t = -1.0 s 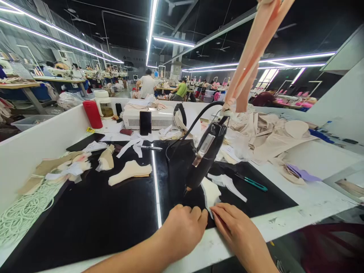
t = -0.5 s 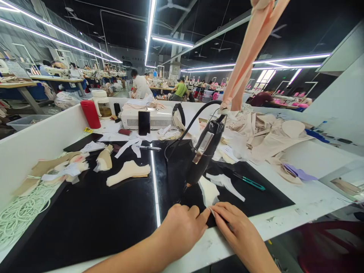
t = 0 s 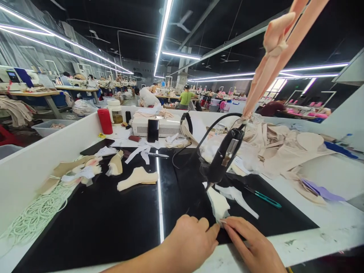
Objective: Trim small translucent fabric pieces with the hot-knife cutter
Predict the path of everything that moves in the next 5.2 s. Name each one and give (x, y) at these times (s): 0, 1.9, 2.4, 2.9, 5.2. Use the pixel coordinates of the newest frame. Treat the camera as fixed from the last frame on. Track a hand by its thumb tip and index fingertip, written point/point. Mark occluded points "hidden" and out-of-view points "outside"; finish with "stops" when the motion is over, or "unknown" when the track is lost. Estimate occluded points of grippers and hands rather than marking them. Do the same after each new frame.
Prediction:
translucent fabric piece: (218, 210) (172, 238) (152, 230) (150, 217) (161, 218)
left hand: (218, 243)/(215, 227) (184, 204)/(190, 226) (158, 220)/(159, 218) (155, 204)/(152, 207) (156, 222)/(162, 221)

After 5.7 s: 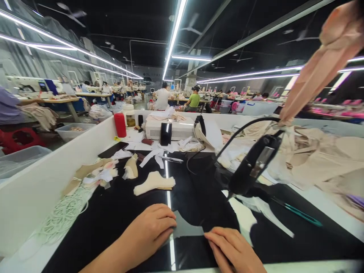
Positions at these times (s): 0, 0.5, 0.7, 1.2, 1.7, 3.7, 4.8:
translucent fabric piece: (263, 208) (263, 208) (251, 201) (248, 201) (250, 201) (274, 193) (167, 243)
left hand: (171, 228)/(179, 230) (170, 229)/(178, 225) (169, 229)/(176, 223) (168, 228)/(176, 224) (169, 229)/(176, 224) (169, 225)/(177, 228) (176, 241)/(178, 232)

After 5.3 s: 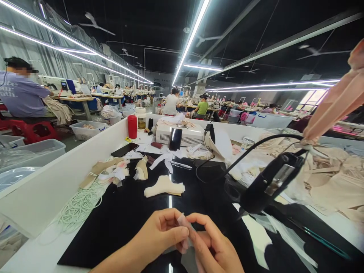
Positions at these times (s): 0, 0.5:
left hand: (193, 231)/(186, 234) (192, 223)/(184, 231)

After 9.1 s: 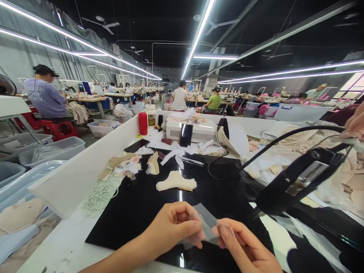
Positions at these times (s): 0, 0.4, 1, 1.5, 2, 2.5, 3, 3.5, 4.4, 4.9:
black hot-knife cutter: (299, 180) (299, 180) (299, 180) (299, 180) (299, 180) (299, 180) (299, 180) (299, 180) (299, 180) (291, 182)
translucent fabric piece: (202, 224) (203, 235) (201, 227) (198, 227) (198, 227) (198, 227) (199, 227) (202, 228) (215, 245) (215, 245)
left hand: (207, 225)/(197, 227) (212, 237)/(205, 239) (191, 226)/(194, 219) (190, 231)/(187, 237) (189, 231)/(188, 236) (189, 232)/(187, 236) (194, 227)/(194, 233) (207, 243)/(204, 233) (212, 263)/(202, 242) (215, 264)/(204, 244)

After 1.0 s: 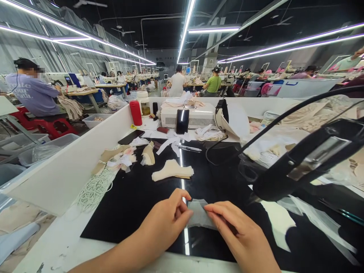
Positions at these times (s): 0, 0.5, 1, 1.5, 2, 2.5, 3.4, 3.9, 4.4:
black hot-knife cutter: (313, 158) (313, 158) (313, 158) (313, 158) (313, 158) (313, 158) (313, 158) (297, 163) (265, 169)
translucent fabric piece: (197, 214) (195, 214) (195, 214) (195, 214) (195, 214) (199, 215) (212, 230) stops
left hand: (188, 213)/(191, 206) (188, 217)/(185, 223) (187, 217)/(186, 222) (187, 218)/(185, 222) (191, 214)/(191, 219) (204, 228)/(201, 219) (210, 245)/(200, 226) (213, 246)/(201, 228) (213, 251)/(199, 230)

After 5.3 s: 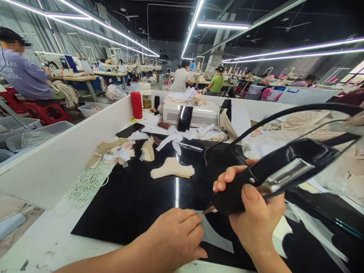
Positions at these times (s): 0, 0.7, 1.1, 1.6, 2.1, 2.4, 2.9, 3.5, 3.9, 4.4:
black hot-knife cutter: (273, 174) (269, 174) (267, 175) (258, 173) (252, 172) (295, 184) (350, 214) (350, 214) outside (347, 211)
left hand: (209, 259)/(198, 231) (211, 255)/(199, 229) (212, 255)/(201, 230) (212, 253)/(201, 229) (210, 254)/(200, 229) (210, 255)/(204, 231) (205, 253)/(203, 230) (205, 251)/(203, 230) (206, 252)/(203, 230) (202, 241)/(207, 225)
right hand: (241, 179)/(248, 165) (233, 178)/(244, 165) (234, 177)/(243, 167) (226, 174)/(236, 170) (223, 175)/(232, 169) (258, 186)/(264, 170) (292, 210)/(298, 191) (291, 210)/(300, 194) (298, 222)/(302, 199) (278, 216)/(282, 194)

